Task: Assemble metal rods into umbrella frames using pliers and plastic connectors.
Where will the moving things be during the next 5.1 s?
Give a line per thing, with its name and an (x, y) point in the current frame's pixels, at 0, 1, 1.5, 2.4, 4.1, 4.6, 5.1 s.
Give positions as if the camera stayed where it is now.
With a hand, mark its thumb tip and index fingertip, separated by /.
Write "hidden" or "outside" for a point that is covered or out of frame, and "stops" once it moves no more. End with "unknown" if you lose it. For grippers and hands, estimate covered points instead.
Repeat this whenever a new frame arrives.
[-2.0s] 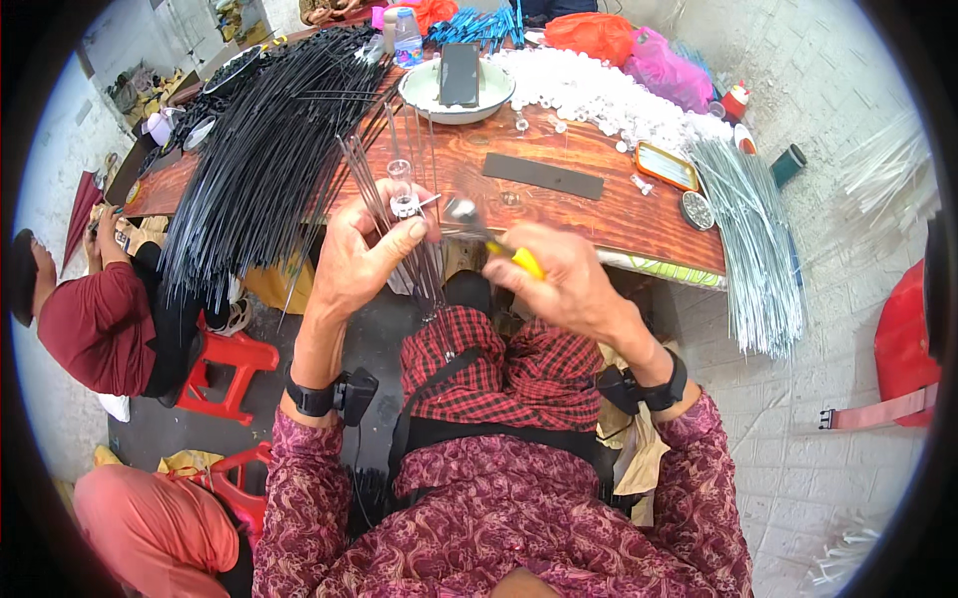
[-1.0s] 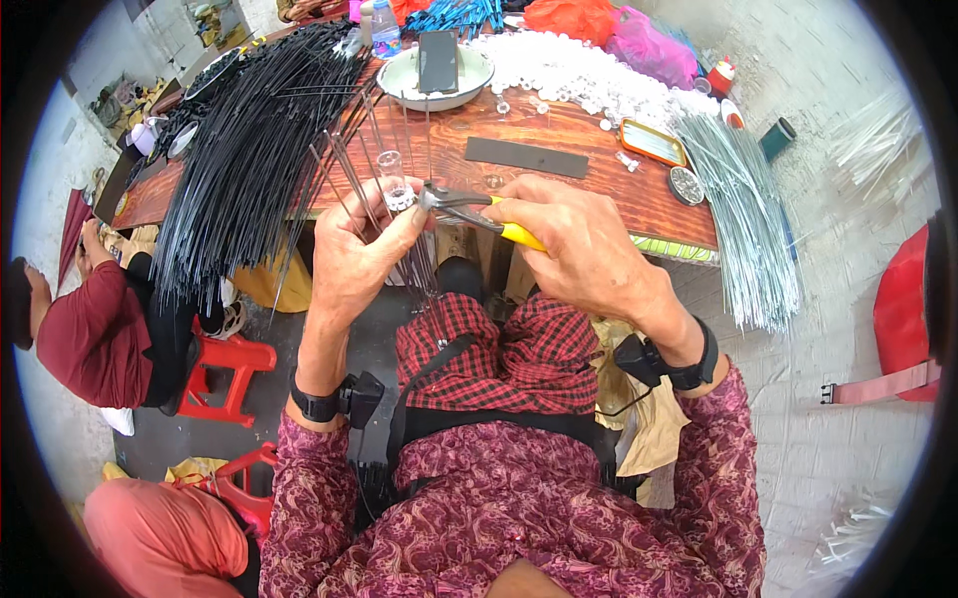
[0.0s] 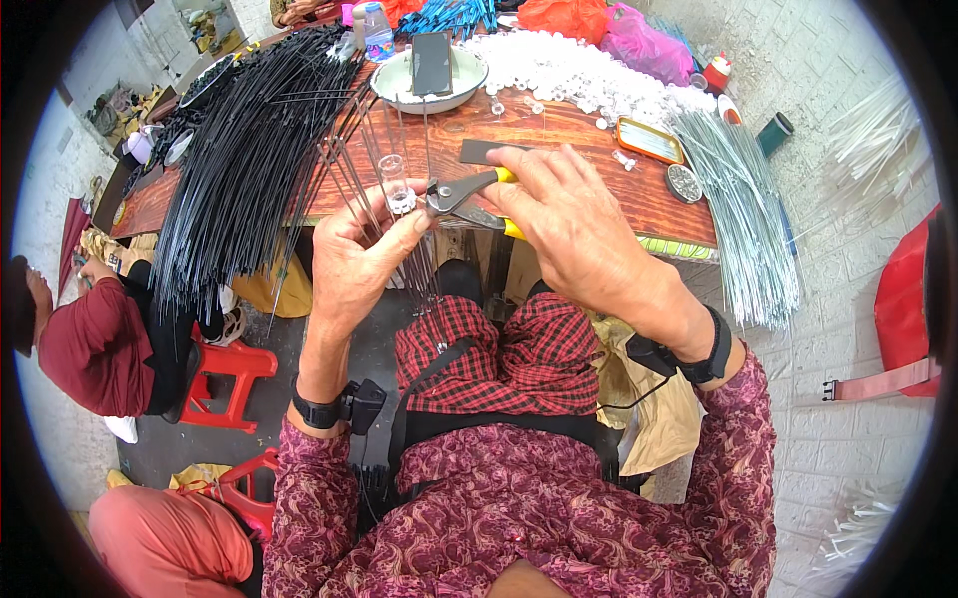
yellow-handled pliers: (500, 202) (472, 270) (473, 239) (451, 256) (493, 219) (498, 243) (501, 239)
umbrella frame of metal ribs with clear connector: (407, 235) (395, 261) (394, 225) (389, 227) (411, 234) stops
left hand: (421, 218)/(420, 183) (400, 258)/(405, 207) (396, 217)/(409, 203) (367, 222)/(402, 203) (407, 225)/(419, 204) (411, 215)/(433, 186) (413, 217)/(436, 187)
right hand: (526, 219)/(500, 193) (467, 297)/(478, 277) (462, 257)/(481, 270) (439, 266)/(451, 282) (502, 261)/(523, 198) (522, 207)/(516, 300) (536, 218)/(525, 317)

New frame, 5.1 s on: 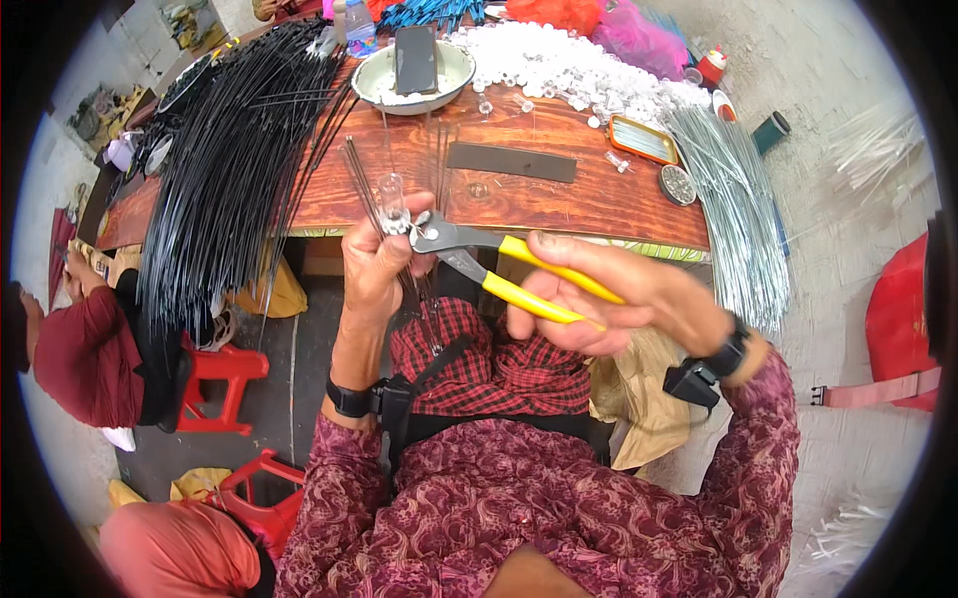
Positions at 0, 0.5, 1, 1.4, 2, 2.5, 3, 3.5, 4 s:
yellow-handled pliers: (497, 265) (504, 246) (494, 287) (516, 273) (534, 226) (535, 249) (518, 241) (530, 238) (542, 238)
umbrella frame of metal ribs with clear connector: (407, 254) (414, 249) (419, 256) (348, 239) (348, 266) (398, 264) (413, 248) (434, 253) (442, 254)
left hand: (405, 242)/(427, 204) (412, 229)/(435, 197) (403, 237)/(436, 203) (286, 173)/(319, 151) (254, 170)/(284, 150) (337, 207)/(402, 169) (379, 216)/(434, 175) (415, 222)/(458, 195) (441, 232)/(458, 205)
right hand: (533, 244)/(520, 342) (528, 297)/(525, 252) (534, 263)/(513, 359) (519, 315)/(526, 324) (535, 250)/(544, 244) (550, 272)/(540, 282) (545, 277)/(557, 275) (558, 272)/(567, 265) (568, 269)/(581, 264)

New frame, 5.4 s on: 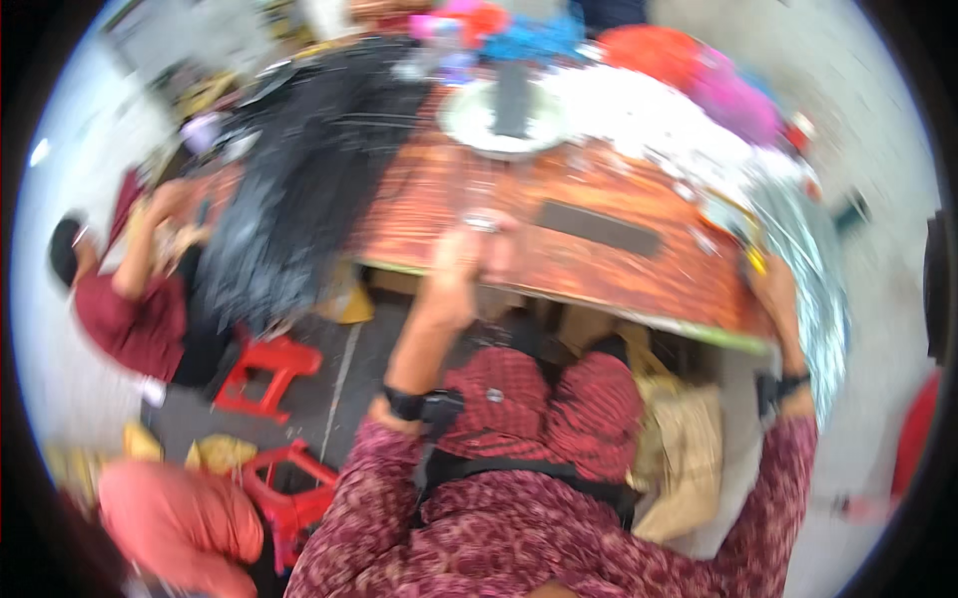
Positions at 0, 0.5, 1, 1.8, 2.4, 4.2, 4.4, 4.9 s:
yellow-handled pliers: (751, 250) (757, 241) (771, 237) (576, 302) (546, 317) (562, 240) (559, 242) (553, 273)
umbrella frame of metal ribs with clear connector: (484, 269) (466, 270) (434, 288) (531, 275) (509, 273) (497, 274) (496, 279) (493, 286)
left hand: (470, 224)/(506, 226) (459, 232)/(496, 226) (418, 262)/(464, 251) (560, 276)/(562, 246) (541, 273)/(539, 236) (504, 256)/(516, 226) (506, 264)/(516, 231) (506, 258)/(509, 234)
right hand: (747, 258)/(758, 264) (756, 252)/(762, 251) (771, 246)/(773, 233) (579, 287)/(595, 276) (572, 285)/(580, 280) (529, 248)/(527, 252) (528, 250)/(524, 251) (525, 267)/(537, 272)

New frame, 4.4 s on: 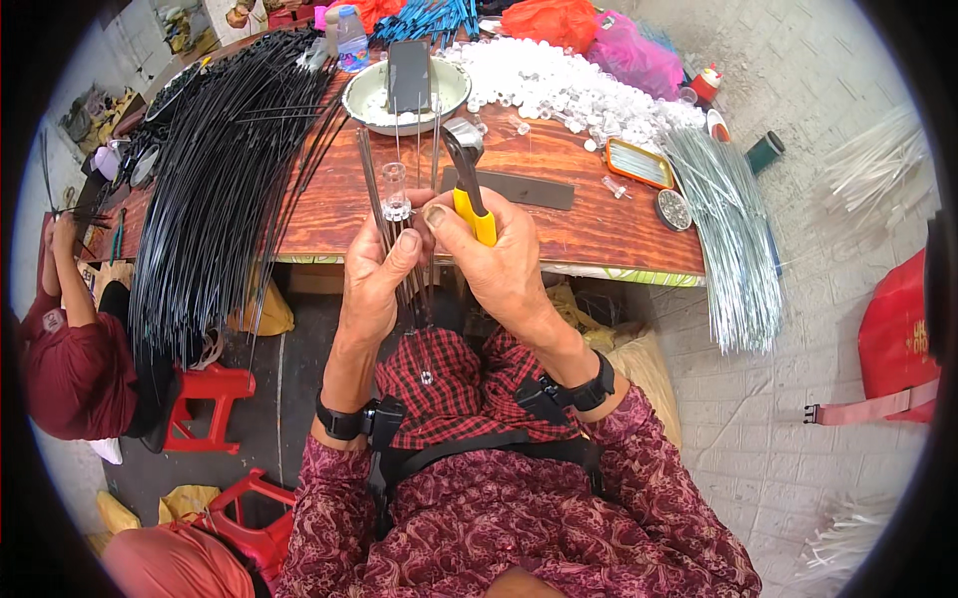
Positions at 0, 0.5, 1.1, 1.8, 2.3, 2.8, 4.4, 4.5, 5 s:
yellow-handled pliers: (472, 200) (469, 235) (444, 250) (536, 134) (575, 163) (559, 196) (441, 236) (438, 235) (458, 224)
umbrella frame of metal ribs with clear connector: (407, 251) (405, 260) (391, 234) (367, 230) (384, 252) (374, 248) (384, 271) (385, 271) (399, 271)
left hand: (415, 231)/(423, 196) (415, 227)/(416, 201) (418, 234)/(407, 202) (382, 200)/(371, 170) (394, 203)/(387, 169) (391, 205)/(385, 173) (392, 240)/(383, 195) (395, 241)/(386, 197) (412, 241)/(402, 191)
right hand: (438, 213)/(434, 215) (437, 233)/(451, 238) (441, 241)/(435, 217) (506, 128)/(495, 129) (569, 127)/(570, 136) (553, 158)/(552, 160) (423, 259)/(437, 231) (423, 258)/(438, 230) (437, 240)/(439, 229)

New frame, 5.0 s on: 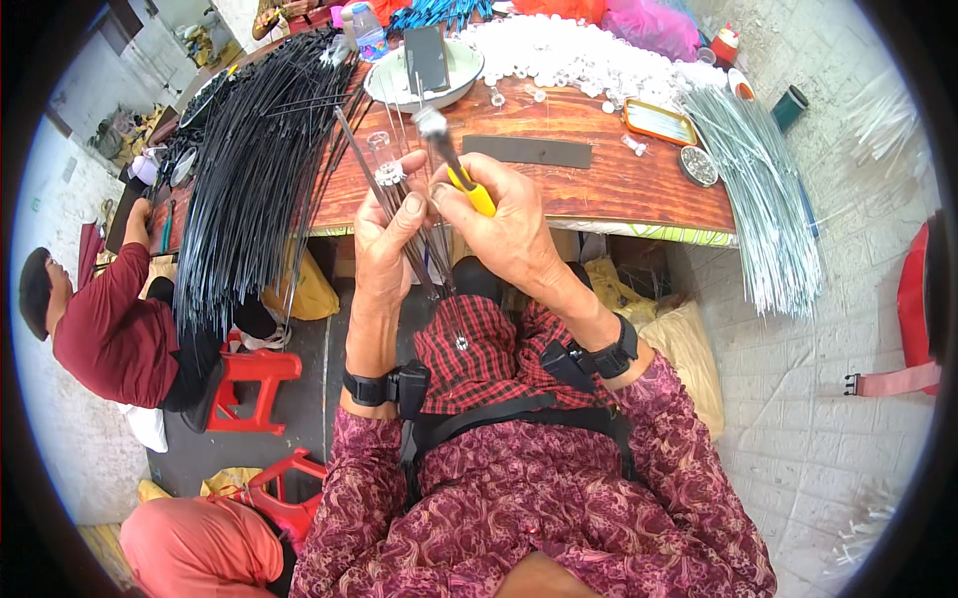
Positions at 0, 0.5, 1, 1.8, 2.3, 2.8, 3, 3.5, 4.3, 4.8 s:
yellow-handled pliers: (463, 179) (472, 164) (475, 164) (473, 168) (458, 164) (488, 179) (505, 226) (512, 213) (515, 223) (509, 224)
umbrella frame of metal ribs with clear connector: (413, 229) (423, 225) (425, 225) (425, 225) (430, 224) (421, 225) (418, 224) (434, 225) (436, 233) (434, 233)
left hand: (421, 198)/(414, 158) (423, 195)/(423, 155) (428, 199)/(425, 157) (431, 200)/(427, 161) (437, 200)/(431, 164) (409, 199)/(429, 159) (409, 194)/(422, 153) (434, 198)/(441, 168) (431, 207)/(449, 183) (426, 208)/(444, 179)
right hand: (443, 195)/(445, 186) (443, 180)/(440, 180) (445, 179)/(443, 182) (445, 184)/(446, 179) (444, 190)/(458, 176) (467, 203)/(483, 220) (499, 247)/(518, 249) (509, 238)/(531, 237) (527, 250)/(528, 259) (510, 244)/(527, 262)

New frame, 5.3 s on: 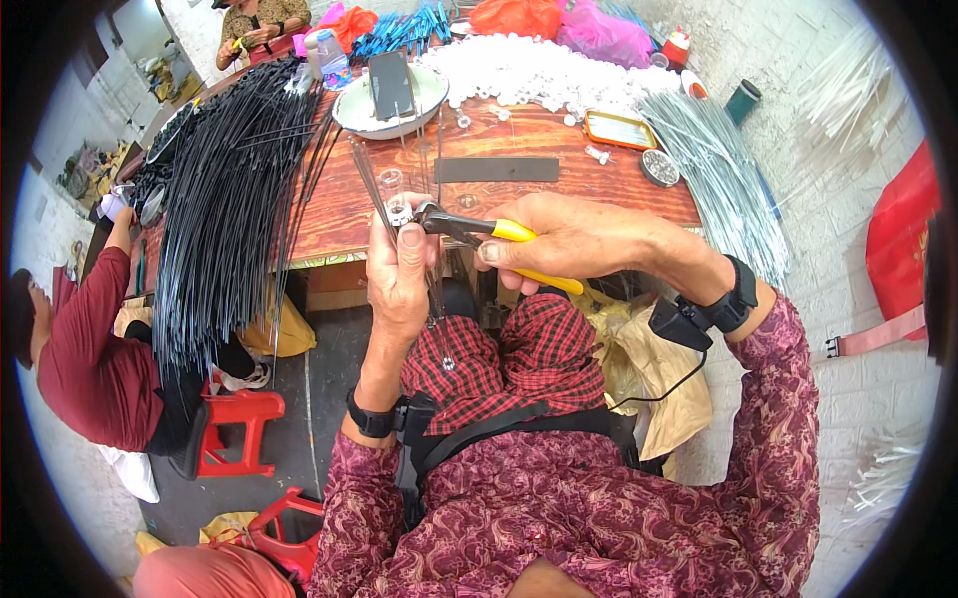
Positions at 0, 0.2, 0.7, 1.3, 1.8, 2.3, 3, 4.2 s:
yellow-handled pliers: (491, 239) (499, 237) (486, 215) (541, 210) (526, 208) (511, 212) (555, 183) (552, 176)
umbrella frame of metal ribs with clear connector: (419, 254) (422, 252) (422, 243) (430, 235) (432, 242) (433, 245) (337, 303) (447, 130)
left hand: (410, 225)/(420, 198) (422, 223)/(424, 194) (416, 209)/(414, 183) (409, 203)/(425, 175) (421, 216)/(441, 200) (423, 203)/(434, 188) (239, 224)/(256, 197) (274, 143)/(271, 141)
right hand: (490, 256)/(512, 277) (489, 254)/(514, 276) (477, 245)/(488, 241) (517, 234)/(500, 199) (517, 230)/(541, 223) (501, 234)/(512, 227) (556, 201)/(564, 167) (399, 327)/(382, 285)

